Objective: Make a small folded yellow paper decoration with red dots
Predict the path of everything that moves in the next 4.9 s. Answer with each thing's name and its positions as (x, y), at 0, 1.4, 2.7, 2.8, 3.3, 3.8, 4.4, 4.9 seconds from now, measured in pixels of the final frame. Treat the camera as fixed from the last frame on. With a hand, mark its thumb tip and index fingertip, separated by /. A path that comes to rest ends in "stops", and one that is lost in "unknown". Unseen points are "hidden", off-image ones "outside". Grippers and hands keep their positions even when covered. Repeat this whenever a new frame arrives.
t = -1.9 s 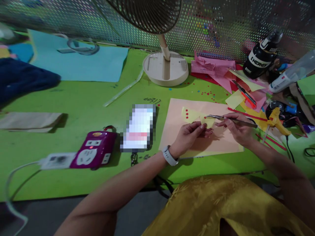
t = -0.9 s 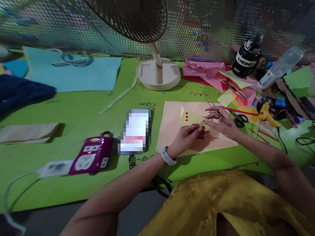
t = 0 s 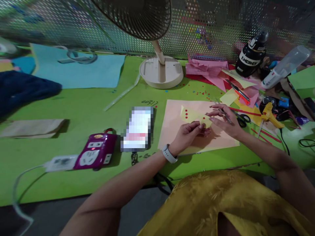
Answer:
small folded yellow paper with red dots: (206, 121) (206, 121) (198, 115) stops
metal tweezers: (226, 115) (227, 117) (237, 106) (237, 106) (238, 107) (236, 107) (236, 111) (241, 106)
left hand: (206, 126)/(206, 130) (204, 124)/(204, 128) (198, 119)/(194, 121) stops
right hand: (211, 120)/(212, 109) (211, 118)/(212, 111) (242, 111)/(232, 108) (243, 111)/(233, 109) (242, 112)/(233, 110) (241, 113)/(233, 110) (242, 124)/(244, 122) (248, 114)/(249, 114)

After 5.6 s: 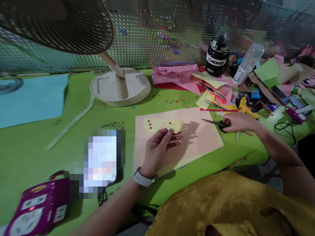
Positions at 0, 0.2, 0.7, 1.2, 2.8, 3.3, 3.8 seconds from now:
metal tweezers: (217, 106) (217, 106) (219, 98) (212, 100) hidden (214, 110) (214, 110)
yellow hot glue gun: (245, 108) (245, 108) (245, 108) hidden (218, 106) (207, 103) (200, 102)
right hand: (225, 127)/(225, 123) (224, 110)/(224, 107) (221, 106)/(219, 100) (216, 104)/(214, 100) (217, 117)/(217, 114) unknown

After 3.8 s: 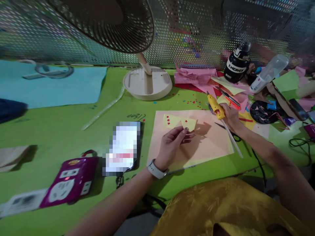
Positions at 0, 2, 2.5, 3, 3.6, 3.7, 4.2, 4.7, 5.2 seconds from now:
yellow hot glue gun: (216, 106) (266, 93) (295, 97) (263, 108) (212, 125) (210, 125) (209, 126) stops
right hand: (216, 113)/(215, 107) (249, 102)/(255, 101) (277, 102)/(285, 102) unknown

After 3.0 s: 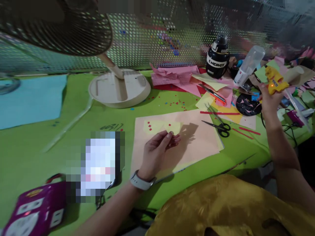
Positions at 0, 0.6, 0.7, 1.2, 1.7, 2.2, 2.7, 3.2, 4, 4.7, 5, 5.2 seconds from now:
yellow hot glue gun: (245, 101) (195, 125) (194, 125) (193, 126) (191, 127) (192, 129) stops

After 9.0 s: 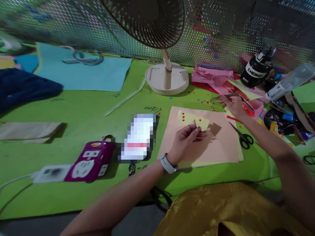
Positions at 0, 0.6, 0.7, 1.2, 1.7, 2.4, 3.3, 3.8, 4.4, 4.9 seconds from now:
metal tweezers: (224, 97) (224, 97) (224, 97) (231, 104) (225, 124) (224, 125) (226, 124) (225, 124) (228, 127) (238, 173)
tiny red paper dot: (210, 101) (210, 101) (210, 101) (211, 106) (202, 122) (202, 124) (203, 125) (202, 125) stops
right hand: (219, 96)/(219, 99) (218, 95)/(218, 100) (218, 95)/(217, 100) (224, 105)/(221, 105) (217, 126)/(212, 124) (215, 127)/(210, 127) (220, 127)/(214, 125) (218, 126)/(213, 125) (220, 129)/(215, 127) (226, 173)/(223, 170)

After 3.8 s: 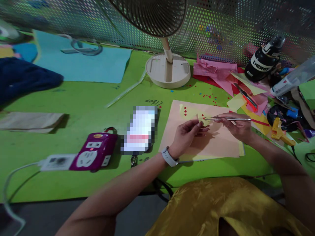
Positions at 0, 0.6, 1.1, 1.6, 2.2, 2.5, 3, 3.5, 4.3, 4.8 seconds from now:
small folded yellow paper with red dots: (204, 119) (205, 119) (204, 119) (204, 119) (204, 118) (204, 120) (206, 121) (205, 121) (207, 123) (205, 128)
metal tweezers: (228, 119) (230, 122) (239, 168) (231, 167) (236, 162) (243, 116) stops
left hand: (204, 123)/(203, 124) (204, 124)/(202, 124) (203, 123)/(200, 124) (203, 124)/(199, 123) (205, 124)/(200, 125) (204, 124)/(200, 124) (206, 125)/(202, 125) (207, 127)/(205, 125) (207, 129)/(206, 126) (208, 128)/(202, 131)
right hand: (220, 121)/(215, 119) (222, 124)/(217, 122) (226, 167)/(224, 165) (221, 169)/(219, 166) (225, 160)/(221, 155) (244, 119)/(236, 116) (222, 119)/(220, 110) (206, 123)/(205, 121) (207, 123)/(208, 123) (209, 128)/(208, 128)

